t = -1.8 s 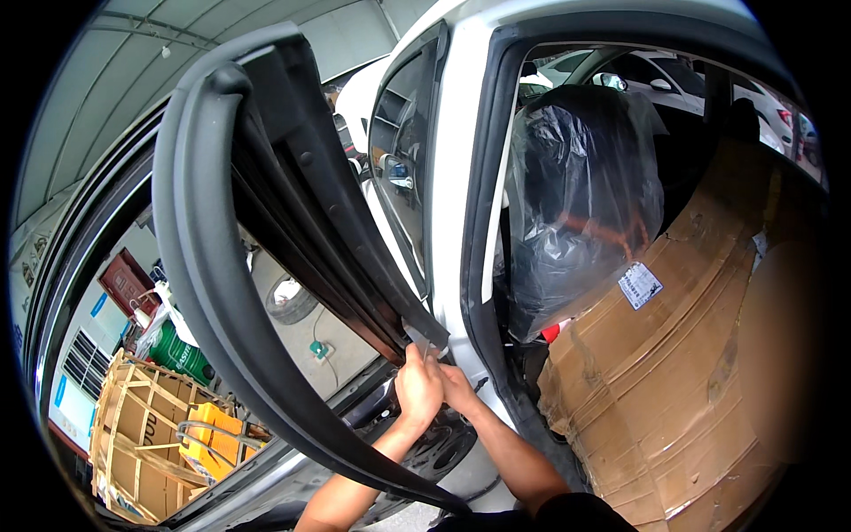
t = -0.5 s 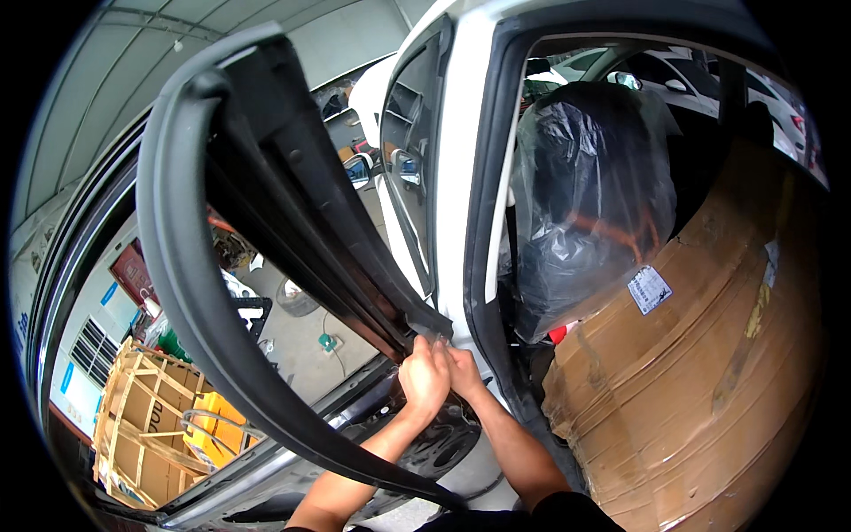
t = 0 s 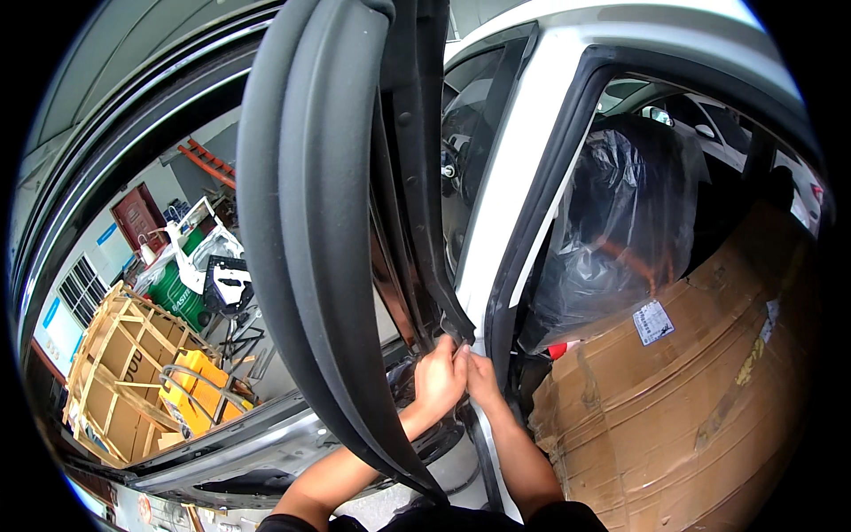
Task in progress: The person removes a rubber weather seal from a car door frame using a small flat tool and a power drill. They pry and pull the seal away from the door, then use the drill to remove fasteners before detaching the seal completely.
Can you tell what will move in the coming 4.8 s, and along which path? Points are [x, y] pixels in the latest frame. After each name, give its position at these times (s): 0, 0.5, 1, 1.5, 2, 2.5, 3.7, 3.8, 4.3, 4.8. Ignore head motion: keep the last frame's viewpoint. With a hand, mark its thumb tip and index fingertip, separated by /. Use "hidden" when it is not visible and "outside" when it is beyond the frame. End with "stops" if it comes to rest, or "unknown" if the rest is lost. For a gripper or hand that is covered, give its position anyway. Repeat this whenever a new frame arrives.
black rubber weather seal: [306, 199] [284, 207] [306, 213] [323, 217] [314, 214] [306, 206] [395, 214] [381, 215] [351, 224] [387, 234]
flat metal scraper: [463, 350] [480, 360] hidden hidden hidden hidden hidden hidden hidden hidden
small flathead screwdriver: hidden hidden [448, 331] [451, 332] [443, 334] hidden hidden [451, 317] [456, 308] hidden
left hand: [463, 349]/[451, 337] [468, 324]/[472, 328] [481, 326]/[475, 329] [481, 332]/[473, 331] [474, 338]/[464, 331] [480, 336]/[467, 318] [474, 314]/[475, 322] [472, 316]/[472, 325] [474, 311]/[466, 328] [477, 306]/[464, 328]
right hand: [463, 352]/[456, 367] [473, 377]/[475, 380] [463, 351]/[466, 344] [451, 356]/[452, 349] [430, 362]/[429, 359] [441, 351]/[441, 353] [447, 340]/[453, 325] [447, 341]/[454, 326] [447, 331]/[450, 318] [459, 323]/[455, 313]

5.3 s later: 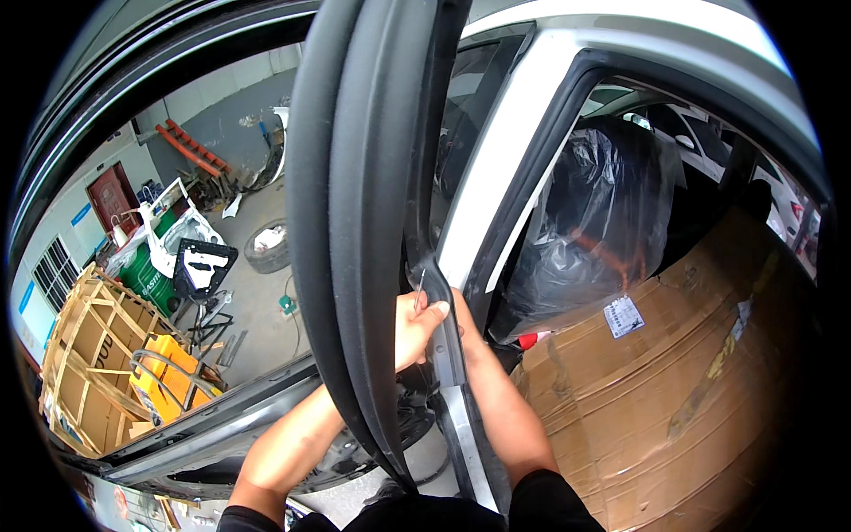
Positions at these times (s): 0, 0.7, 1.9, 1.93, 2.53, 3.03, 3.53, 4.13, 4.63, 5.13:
black rubber weather seal: [350, 213] [380, 217] [354, 206] [355, 207] [341, 199] [354, 202] [386, 197] [411, 191] [356, 223] [355, 234]
small flathead screwdriver: hidden hidden [464, 319] [464, 319] [456, 302] [469, 297] [481, 295] [474, 306] hidden hidden
left hand: [442, 303]/[443, 320] [490, 285]/[472, 299] [477, 330]/[464, 351] [478, 330]/[464, 351] [482, 311]/[480, 349] [493, 310]/[486, 350] [495, 311]/[489, 347] [487, 318]/[477, 351] [452, 333]/[438, 352] [436, 278]/[422, 259]
right hand: [419, 295]/[414, 300] [452, 287]/[436, 279] [406, 264]/[394, 266] [404, 265]/[392, 267] [424, 258]/[423, 257] [425, 258]/[423, 258] [428, 255]/[431, 265] [422, 267]/[419, 267] [440, 241]/[452, 241] [443, 234]/[455, 235]

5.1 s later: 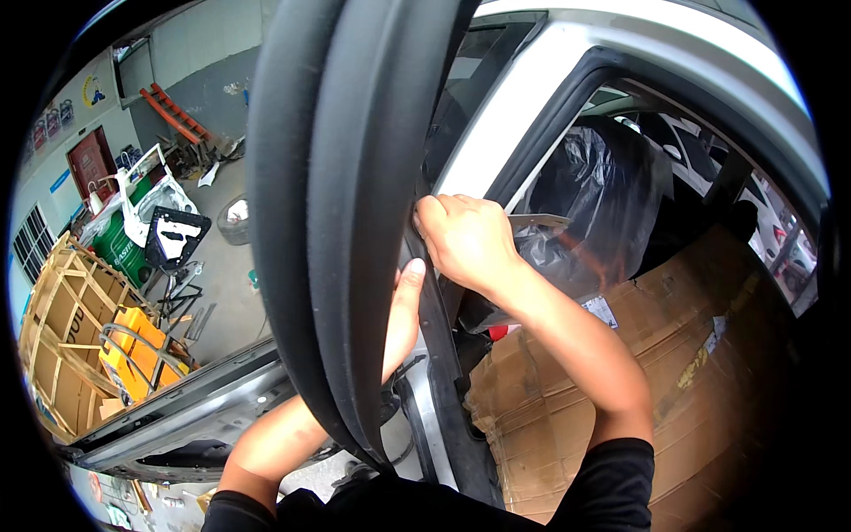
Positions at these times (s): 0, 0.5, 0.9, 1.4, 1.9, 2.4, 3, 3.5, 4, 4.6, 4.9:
black rubber weather seal: [330, 213] [281, 210] [288, 217] [315, 215] [338, 202] [159, 139] [180, 124] [221, 150] [250, 147] [303, 156] [330, 163]
flat metal scraper: [535, 222] [507, 251] [497, 263] hidden hidden hidden hidden hidden hidden [490, 280] [492, 278]
small flathead screwdriver: hidden hidden hidden hidden hidden [361, 270] [410, 265] [424, 292] hidden hidden hidden
left hand: [412, 265]/[398, 243] [406, 271]/[408, 259] [401, 269]/[399, 271] [410, 265]/[414, 289] [409, 271]/[410, 290] [394, 266]/[404, 285] [413, 269]/[389, 285] [441, 295]/[432, 315] [447, 311]/[446, 332] [419, 303]/[419, 314] [426, 266]/[426, 278]
right hand: [423, 220]/[436, 221] [413, 225]/[424, 228] [407, 229]/[416, 235] [395, 246]/[388, 242] [414, 251]/[408, 252] [397, 253]/[391, 261] [387, 247]/[391, 245] [409, 263]/[406, 262] [406, 235]/[405, 233] [411, 211]/[420, 217] [421, 208]/[430, 210]

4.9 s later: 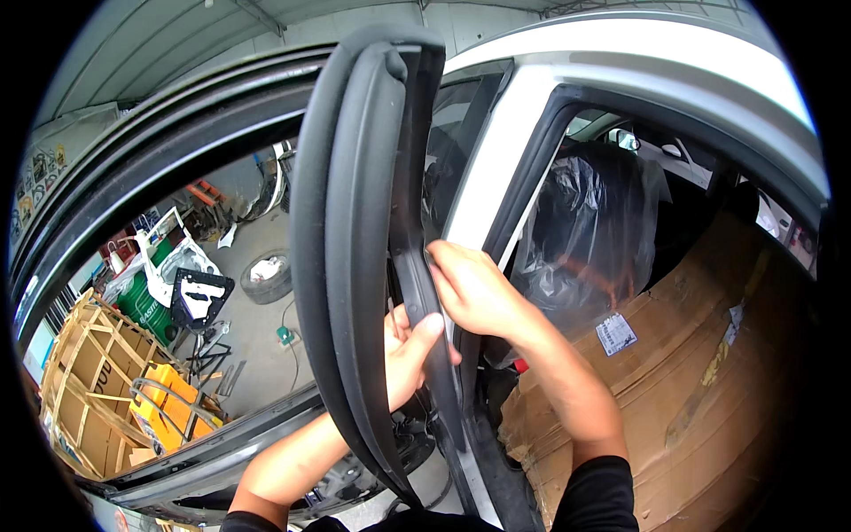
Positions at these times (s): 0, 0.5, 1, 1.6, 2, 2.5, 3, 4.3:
black rubber weather seal: [343, 233] [330, 236] [340, 241] [349, 249] stops
left hand: [436, 313]/[438, 323] [438, 327]/[432, 324] [449, 323]/[441, 324] [453, 319]/[447, 322] [474, 349]/[469, 344] [467, 345]/[465, 366] [440, 332]/[465, 342] [458, 311]/[475, 322]
right hand: [426, 263]/[435, 264] [425, 258]/[428, 261] [418, 254]/[423, 263] [409, 255]/[408, 270] [433, 277]/[430, 288] [430, 248]/[428, 257] [427, 242]/[418, 251] [414, 251]/[405, 255]

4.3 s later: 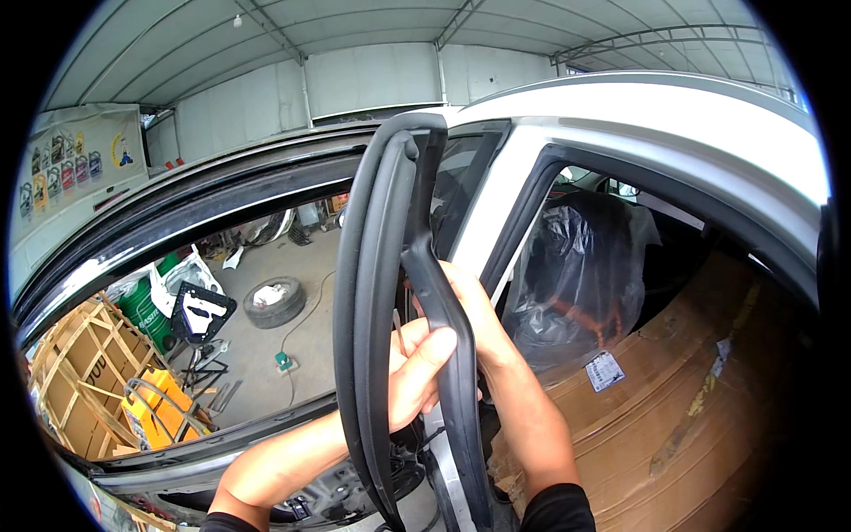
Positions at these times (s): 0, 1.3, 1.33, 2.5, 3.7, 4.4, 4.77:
black rubber weather seal: [370, 273] [366, 273] [366, 269] [361, 264] [354, 256] [392, 230] [384, 220]
flat metal scraper: hidden hidden hidden hidden [456, 167] [450, 152] [460, 137]
small flathead screwdriver: hidden hidden hidden [419, 318] [400, 322] [326, 275] [342, 274]
left hand: [448, 327]/[463, 342] [496, 370]/[471, 399] [493, 368]/[467, 399] [462, 317]/[459, 335] [439, 324]/[423, 358] [412, 260]/[406, 211] [384, 251]/[380, 211]
right hand: [417, 283]/[409, 286] [411, 271]/[403, 259] [414, 275]/[403, 255] [416, 230]/[408, 237] [428, 180]/[424, 164] [425, 162]/[418, 142] [433, 166]/[421, 148]

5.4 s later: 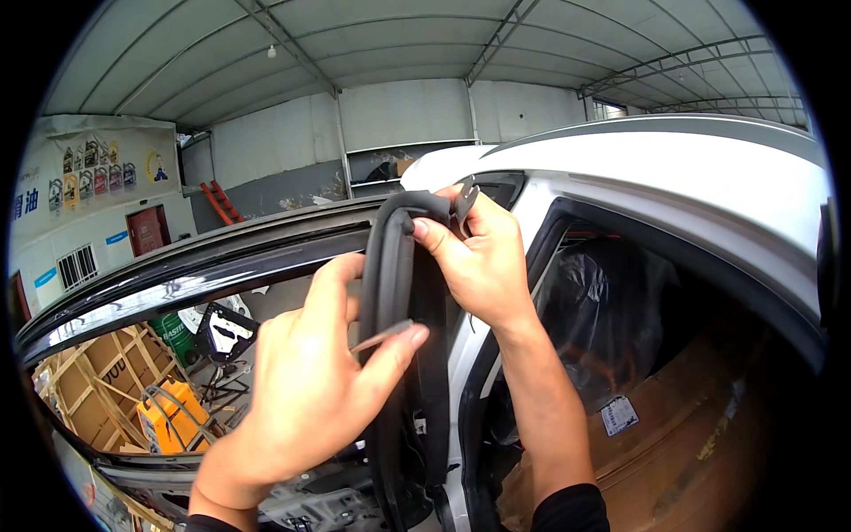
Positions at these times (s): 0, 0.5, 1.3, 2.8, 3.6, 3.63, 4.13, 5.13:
black rubber weather seal: [392, 286] [444, 258] [445, 282] [541, 456] outside outside outside outside
flat metal scraper: [465, 202] [488, 217] [503, 231] [575, 461] outside outside hidden hidden
small flathead screwdriver: [382, 336] [486, 388] [420, 407] hidden hidden hidden hidden hidden
left hand: [399, 322]/[366, 258] [453, 346]/[435, 281] [425, 356]/[412, 299] outside/[479, 498] outside outside outside outside
right hand: [413, 225]/[424, 212] [437, 224]/[440, 226] [452, 262]/[445, 246] [554, 446]/[564, 442] outside outside outside outside

